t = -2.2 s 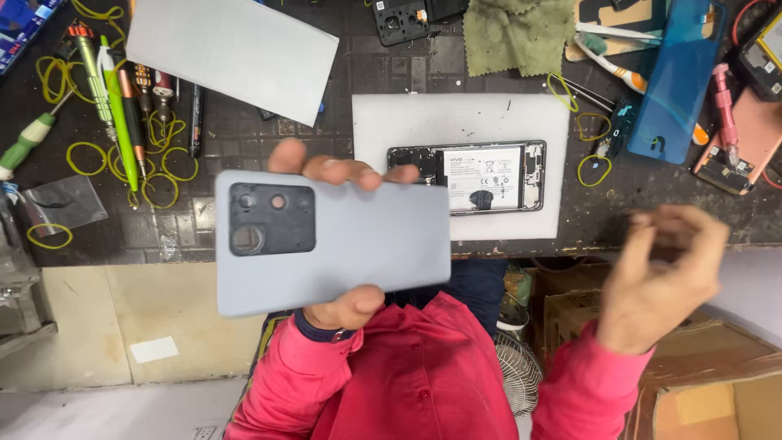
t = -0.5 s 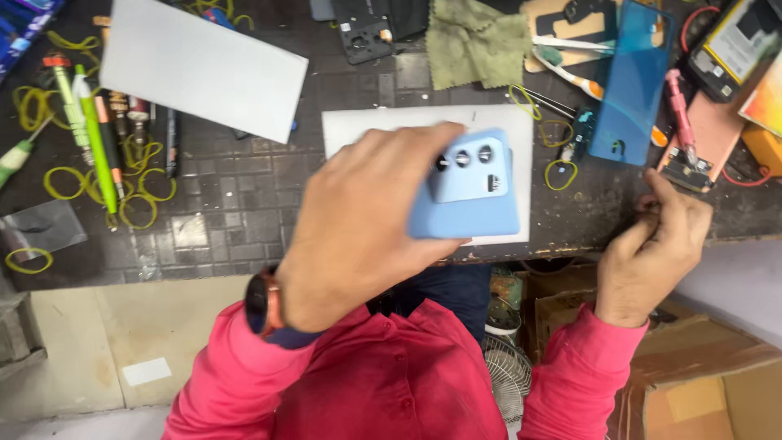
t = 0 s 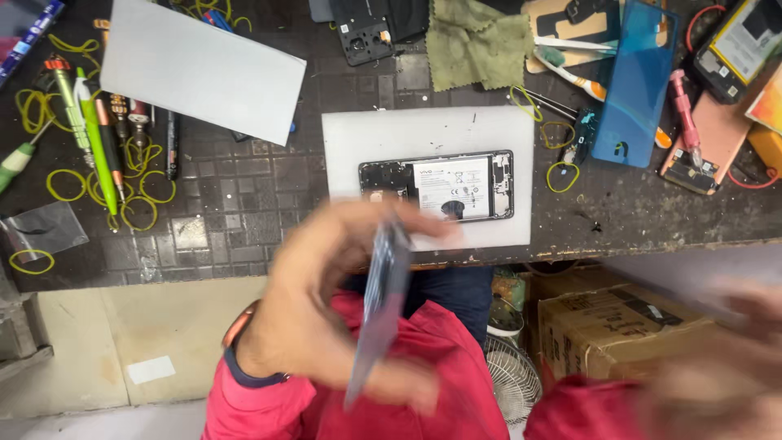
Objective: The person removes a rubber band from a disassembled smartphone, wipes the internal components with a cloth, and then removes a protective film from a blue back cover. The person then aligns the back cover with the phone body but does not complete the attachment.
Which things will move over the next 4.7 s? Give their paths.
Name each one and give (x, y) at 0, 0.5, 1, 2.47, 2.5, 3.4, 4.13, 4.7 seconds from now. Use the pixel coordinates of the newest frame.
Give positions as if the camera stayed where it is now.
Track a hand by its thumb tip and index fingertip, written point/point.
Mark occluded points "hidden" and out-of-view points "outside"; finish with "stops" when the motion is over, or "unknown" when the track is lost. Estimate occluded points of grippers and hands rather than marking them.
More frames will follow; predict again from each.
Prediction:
light blue phone back cover: (380, 306) (423, 435) (443, 258) (431, 191) stops
left hand: (426, 400)/(415, 229) outside/(477, 384) (330, 343)/(271, 176) (383, 235)/(371, 160) stops
right hand: (589, 280)/(600, 244) (477, 327)/(477, 262) (467, 298)/(481, 216) (463, 228)/(458, 152) stops

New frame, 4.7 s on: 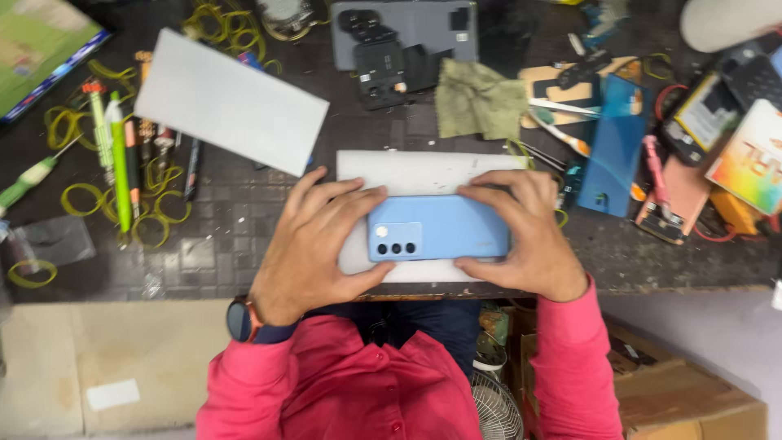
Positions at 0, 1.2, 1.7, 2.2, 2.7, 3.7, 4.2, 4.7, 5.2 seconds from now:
light blue phone back cover: (439, 227) (444, 304) (492, 247) (509, 249) (496, 261) (495, 254) (494, 253) (491, 234) (559, 217)
left hand: (388, 265)/(382, 195) (391, 337)/(386, 274) (419, 305)/(418, 242) (443, 300)/(444, 245) (435, 306)/(439, 258) (428, 295)/(435, 245) (425, 297)/(434, 244) (389, 273)/(379, 228) (380, 269)/(373, 226)
right hand: (461, 264)/(463, 194) (466, 336)/(472, 272) (502, 287)/(539, 210) (512, 288)/(558, 212) (502, 300)/(545, 225) (502, 295)/(544, 220) (499, 293)/(539, 219) (500, 278)/(548, 207) (559, 281)/(592, 194)

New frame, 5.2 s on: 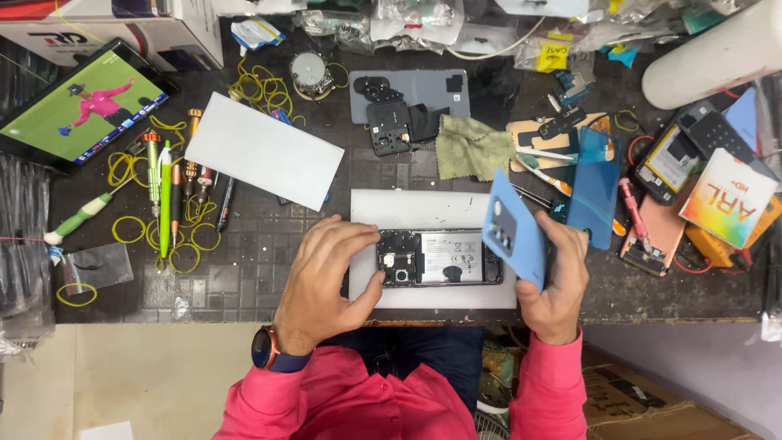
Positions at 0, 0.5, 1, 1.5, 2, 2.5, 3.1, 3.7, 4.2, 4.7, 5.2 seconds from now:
light blue phone back cover: (516, 232) (500, 269) (477, 259) (460, 263) (423, 301) (388, 318) (457, 281) (604, 192) (605, 189) (598, 187) (594, 187)
left hand: (378, 273)/(373, 236) (381, 293)/(378, 261) (369, 297)/(367, 264) (377, 296)/(367, 242) (414, 347)/(371, 240) (401, 356)/(379, 267) (365, 337)/(325, 245) (361, 298)/(337, 271) (366, 298)/(343, 272) (372, 295)/(359, 278) (374, 294)/(365, 280)
right hand: (516, 279)/(542, 216) (506, 307)/(535, 252) (485, 310)/(518, 250) (471, 309)/(509, 241) (455, 345)/(481, 263) (422, 362)/(438, 279) (463, 322)/(493, 254) (576, 225)/(634, 210) (582, 216)/(643, 206) (571, 215)/(633, 204) (566, 217)/(631, 205)

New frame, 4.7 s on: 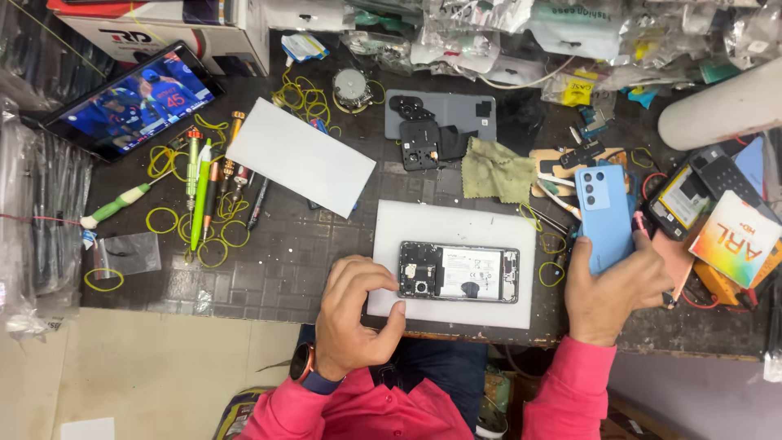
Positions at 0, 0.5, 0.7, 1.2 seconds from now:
light blue phone back cover: (606, 219) (603, 219) (609, 219) (648, 222)
right hand: (580, 243)/(638, 237) (576, 244)/(637, 238) (587, 243)/(643, 238) (618, 249)/(674, 252)

